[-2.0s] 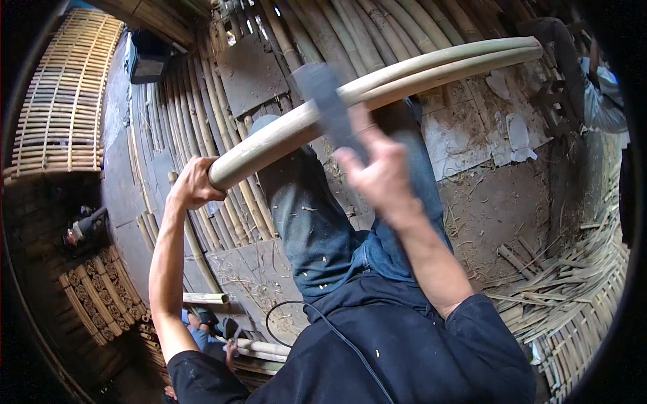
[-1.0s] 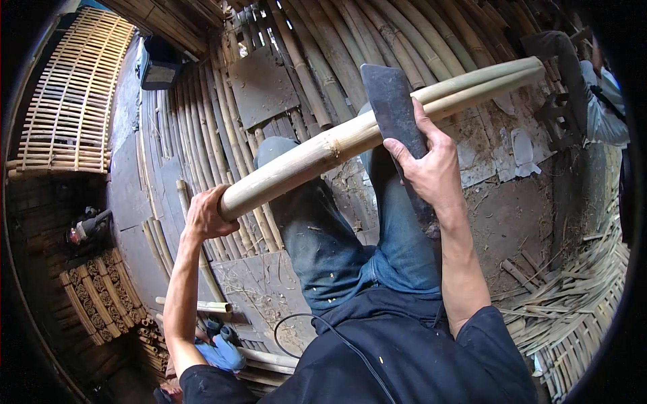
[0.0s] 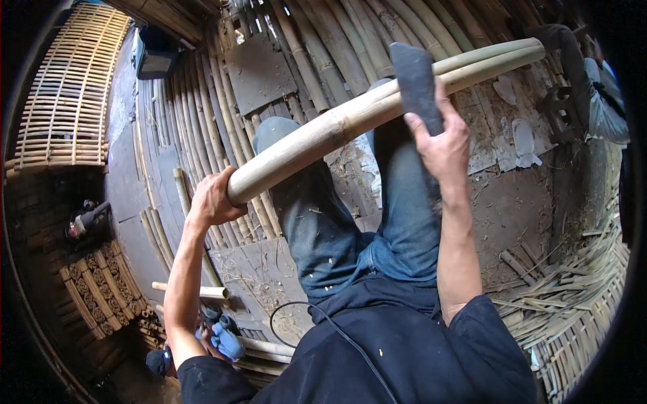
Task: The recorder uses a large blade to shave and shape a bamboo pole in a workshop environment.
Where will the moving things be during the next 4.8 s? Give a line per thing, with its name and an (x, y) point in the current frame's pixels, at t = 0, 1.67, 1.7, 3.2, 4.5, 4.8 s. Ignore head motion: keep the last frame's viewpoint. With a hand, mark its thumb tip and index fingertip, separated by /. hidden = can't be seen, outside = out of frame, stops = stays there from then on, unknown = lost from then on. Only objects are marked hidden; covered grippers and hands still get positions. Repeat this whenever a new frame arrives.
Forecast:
large dark machete: (424, 109) (392, 112) (403, 108) (429, 114) (389, 110) (306, 190)
pale shaved bamboo pole: (379, 106) (363, 104) (364, 102) (367, 110) (352, 91) (374, 103)
left hand: (243, 206)/(237, 179) (228, 209)/(234, 178) (229, 209)/(235, 177) (223, 195)/(216, 163) (210, 212)/(213, 192) (217, 190)/(217, 163)
right hand: (399, 120)/(420, 77) (381, 123)/(402, 74) (382, 123)/(402, 75) (415, 114)/(442, 84) (368, 129)/(383, 83) (312, 205)/(307, 163)

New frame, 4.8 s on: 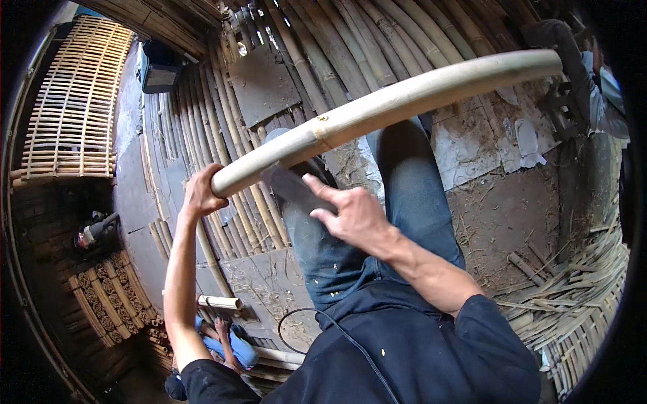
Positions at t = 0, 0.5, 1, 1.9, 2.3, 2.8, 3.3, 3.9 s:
large dark machete: (308, 200) (465, 126) (431, 126) (465, 131) (456, 137) (453, 139) (461, 131) (457, 122)
pale shaved bamboo pole: (374, 111) (300, 142) (222, 98) (363, 13) stops
left hand: (222, 201)/(221, 175) (166, 246)/(159, 229) (256, 207)/(242, 189) (365, 65)/(365, 26) (339, 113)/(337, 96) (215, 155)/(207, 144) (245, 170)/(233, 157) (294, 173)/(273, 149)
right hand: (315, 215)/(309, 174) (454, 117)/(477, 100) (419, 128)/(438, 99) (459, 139)/(470, 127) (442, 138)/(476, 118) (444, 145)/(475, 123) (453, 134)/(471, 112) (445, 132)/(463, 106)

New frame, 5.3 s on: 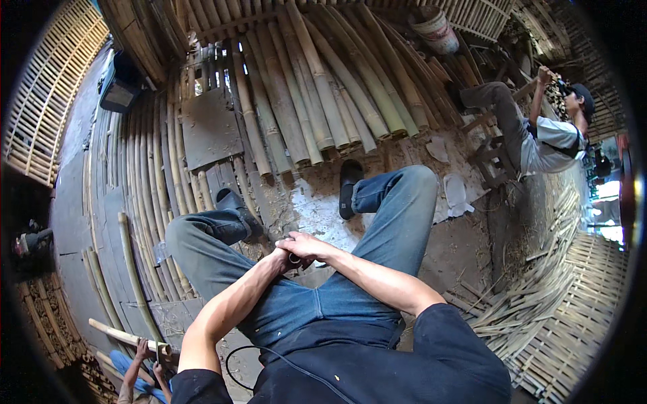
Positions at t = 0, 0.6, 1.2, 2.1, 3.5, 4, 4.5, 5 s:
large dark machete: hidden hidden hidden hidden hidden hidden (360, 177) (488, 194)
pale shaved bamboo pole: (315, 73) (315, 73) (315, 73) (315, 73) (313, 86) (251, 88) (251, 156) (287, 198)
left hand: (298, 236)/(307, 244) (300, 238)/(306, 242) (298, 229)/(306, 236) (244, 168)/(257, 167) (333, 126)/(316, 125) (229, 187)/(227, 169) (198, 338)/(197, 285) (204, 321)/(196, 281)
right hand: (276, 243)/(287, 237) (276, 236)/(291, 234) (286, 221)/(287, 215) (293, 234)/(297, 227) (297, 203)/(302, 200) (294, 245)/(295, 248) (360, 219)/(361, 211) (416, 272)/(429, 255)

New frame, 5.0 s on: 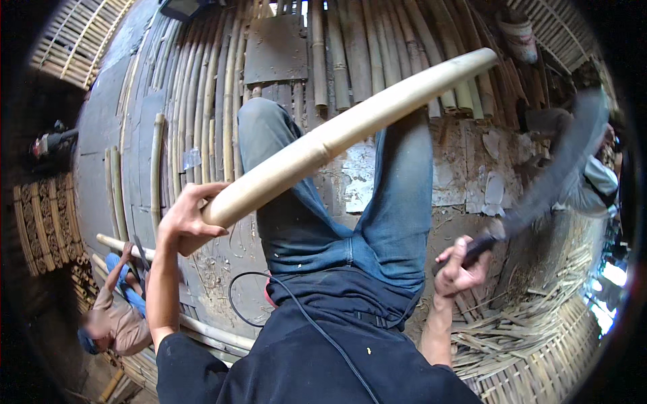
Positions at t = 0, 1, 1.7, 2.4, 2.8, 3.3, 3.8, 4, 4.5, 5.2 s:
large dark machete: (546, 192) (375, 163) (407, 141) (350, 139) (419, 123) (409, 122) (410, 122) (324, 150) (356, 132) (363, 128)
pale shaved bamboo pole: (359, 123) (379, 120) (378, 135) (378, 123) (380, 121) (379, 117) (380, 118) (380, 116) (380, 107) (376, 105)
left hand: (226, 231)/(230, 185) (218, 192)/(213, 160) (223, 190)/(224, 157) (234, 189)/(240, 152) (233, 188)/(240, 150) (234, 187)/(239, 151) (230, 186)/(239, 151) (230, 186)/(238, 152) (225, 178)/(234, 137) (222, 170)/(228, 137)
right hand: (463, 241)/(477, 230) (403, 239)/(419, 221) (394, 156)/(419, 125) (353, 159)/(367, 118) (405, 134)/(430, 107) (391, 137)/(415, 110) (396, 138)/(421, 110) (333, 172)/(347, 130) (358, 157)/(375, 121) (366, 151)/(386, 114)

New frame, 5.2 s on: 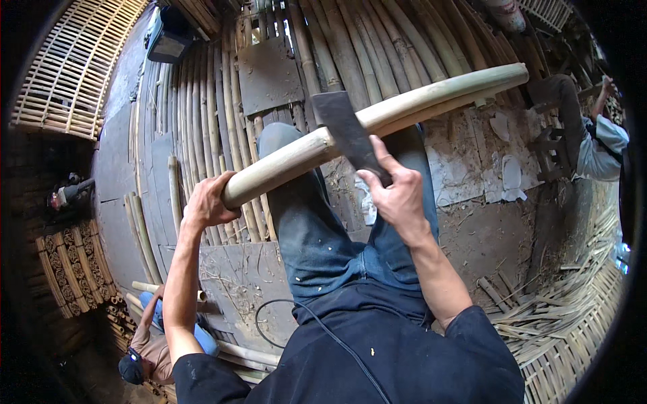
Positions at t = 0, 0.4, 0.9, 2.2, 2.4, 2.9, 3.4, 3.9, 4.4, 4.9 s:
large dark machete: (359, 149) (348, 149) (328, 167) (324, 183) (405, 143) (402, 152) (407, 152) (401, 154) (324, 189) (277, 206)
pale shaved bamboo pole: (369, 121) (371, 127) (378, 128) (382, 130) (373, 145) (354, 142) stops
left hand: (234, 208)/(234, 176) (238, 205)/(240, 174) (241, 203)/(243, 170) (243, 200)/(247, 167) (239, 199)/(242, 165) (100, 204)/(102, 144) (68, 223)/(60, 166) (236, 117)/(238, 108) (270, 127)/(245, 120) (194, 152)/(174, 141)
right hand: (366, 171)/(379, 131) (360, 175)/(369, 135) (345, 186)/(352, 144) (337, 202)/(341, 162) (399, 164)/(419, 129) (396, 168)/(414, 137) (400, 167)/(418, 140) (397, 170)/(415, 139) (339, 217)/(341, 172) (331, 233)/(315, 202)

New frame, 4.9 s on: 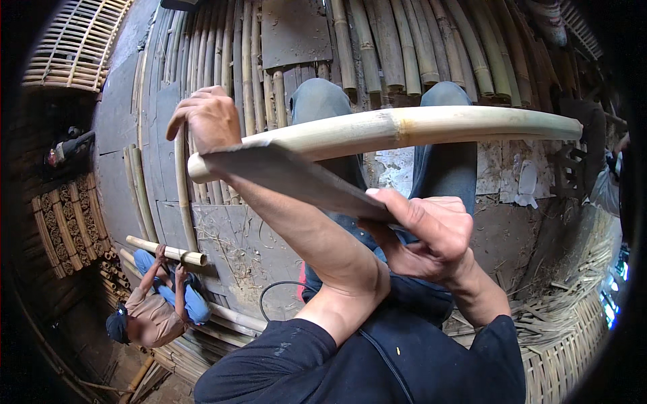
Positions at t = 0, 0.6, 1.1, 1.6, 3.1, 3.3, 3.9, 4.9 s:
large dark machete: (318, 189) (360, 265) (487, 183) (457, 160) (429, 128) (431, 145) (385, 144) (468, 114)
pale shaved bamboo pole: (414, 126) (414, 126) (422, 88) (432, 160) (432, 129) (441, 127) (418, 129) (419, 125)
left hand: (209, 108)/(185, 94) (148, 118)/(159, 63) (325, 133)/(333, 94) (298, 209)/(289, 158) (267, 231)/(256, 201) (271, 232)/(257, 204) (263, 237)/(251, 206) (273, 235)/(254, 211)
right hand: (378, 227)/(373, 192) (411, 255)/(385, 254) (475, 199)/(505, 162) (449, 176)/(481, 133) (424, 158)/(448, 112) (434, 159)/(462, 111) (390, 176)/(408, 124) (459, 132)/(488, 94)

